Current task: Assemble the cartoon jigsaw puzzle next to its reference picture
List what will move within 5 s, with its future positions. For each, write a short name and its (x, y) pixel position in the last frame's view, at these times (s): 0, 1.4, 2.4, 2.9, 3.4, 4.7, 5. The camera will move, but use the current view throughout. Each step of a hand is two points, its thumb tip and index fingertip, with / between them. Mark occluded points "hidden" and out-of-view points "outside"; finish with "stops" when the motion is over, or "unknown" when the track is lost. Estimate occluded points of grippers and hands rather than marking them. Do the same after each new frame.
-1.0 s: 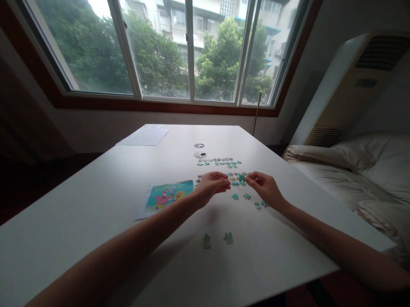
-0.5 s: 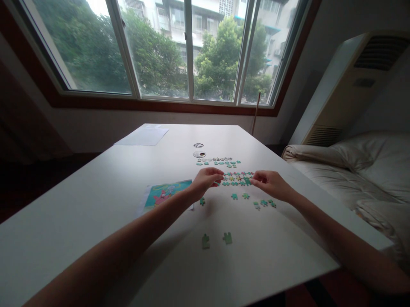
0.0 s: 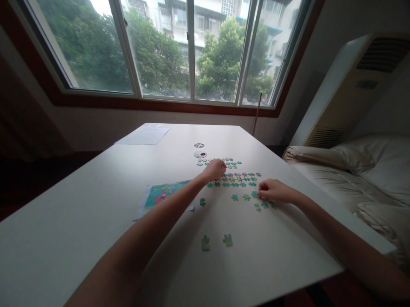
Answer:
green jigsaw piece: (230, 166) hidden (235, 186) (238, 186) (239, 185) (263, 195) (263, 195)
right hand: (259, 195)/(262, 199) (253, 189)/(258, 193) (238, 190)/(238, 192) (242, 187)/(246, 192) (243, 186)/(246, 191) (261, 196)/(262, 194) (264, 196)/(262, 194)

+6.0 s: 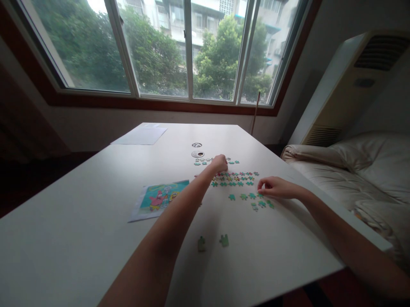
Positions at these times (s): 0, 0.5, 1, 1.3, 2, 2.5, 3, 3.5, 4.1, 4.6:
green jigsaw piece: (227, 165) (233, 171) (232, 186) (233, 193) (242, 208) stops
green jigsaw piece: (200, 203) (200, 203) (200, 203) (200, 203) (200, 203) (202, 206) (205, 206) (205, 206) stops
left hand: (232, 162)/(230, 160) (233, 172)/(233, 171) (233, 190)/(230, 188) (231, 194)/(230, 193) (191, 205)/(195, 203) (196, 213)/(202, 211) (197, 215)/(205, 211) (196, 214)/(206, 210) (197, 215)/(208, 211) (198, 217)/(209, 213)
right hand: (258, 192)/(260, 194) (246, 186)/(248, 188) (235, 192)/(235, 192) (235, 197)/(236, 198) (251, 194)/(258, 198) (260, 185)/(263, 187) (259, 190)/(259, 190) (261, 198)/(259, 193) (261, 197)/(260, 194) (261, 195)/(263, 192)

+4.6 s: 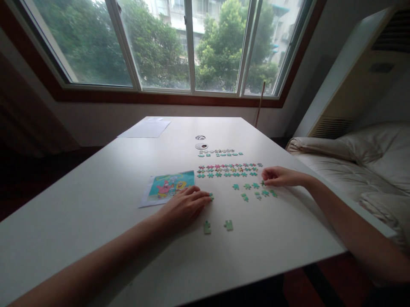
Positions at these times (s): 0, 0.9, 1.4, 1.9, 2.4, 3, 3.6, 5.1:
cartoon reference picture: (168, 187) (168, 187) (168, 187) (168, 187) (170, 188) (174, 197) stops
green jigsaw piece: (263, 182) (221, 198) stops
left hand: (203, 204)/(213, 201) (208, 208)/(220, 205) (208, 208)/(220, 205) (200, 203)/(211, 193) (150, 191)/(156, 181) (150, 206)/(159, 186) (157, 183)/(159, 178) (156, 185)/(160, 178)
right hand: (264, 185)/(266, 182) (224, 198)/(222, 195) (224, 197)/(222, 197) (230, 190)/(228, 190) (261, 167)/(260, 167) (261, 166)/(261, 166) (262, 168)/(262, 168) (255, 183)/(253, 185)

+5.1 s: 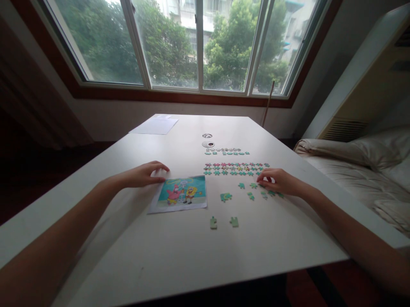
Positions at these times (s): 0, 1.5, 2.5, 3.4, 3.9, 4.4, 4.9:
green jigsaw piece: (281, 194) (284, 199) (255, 206) (257, 200) stops
right hand: (261, 183)/(259, 185) (287, 205)/(285, 198) (255, 198)/(251, 197) (259, 205)/(252, 199) (260, 204)/(259, 198) (261, 202)/(258, 199) (260, 200)/(258, 198)

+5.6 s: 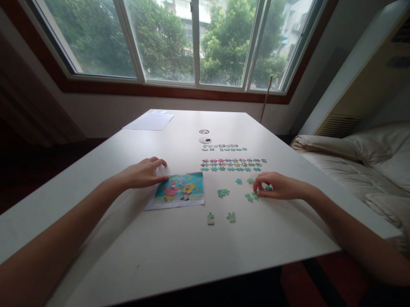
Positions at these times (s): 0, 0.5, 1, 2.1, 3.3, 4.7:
green jigsaw piece: (249, 197) (249, 197) (249, 197) (229, 193) stops
left hand: (168, 178)/(167, 168) (169, 178)/(167, 168) (183, 176)/(182, 170) (220, 215)/(226, 199) (220, 216)/(225, 199) (212, 216)/(221, 199)
right hand: (258, 194)/(256, 193) (259, 193)/(256, 193) (258, 199)/(258, 193) (231, 194)/(232, 191) (231, 197)/(230, 192) (271, 182)/(269, 184)

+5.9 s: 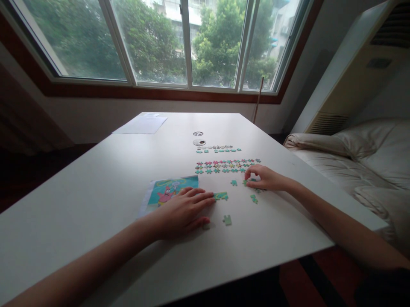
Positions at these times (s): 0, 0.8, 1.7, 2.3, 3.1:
green jigsaw piece: (245, 182) (229, 194) stops
right hand: (248, 184)/(247, 181) (232, 193)/(231, 193) (247, 179)/(247, 180) (263, 192)/(260, 188) (261, 195)/(261, 190)

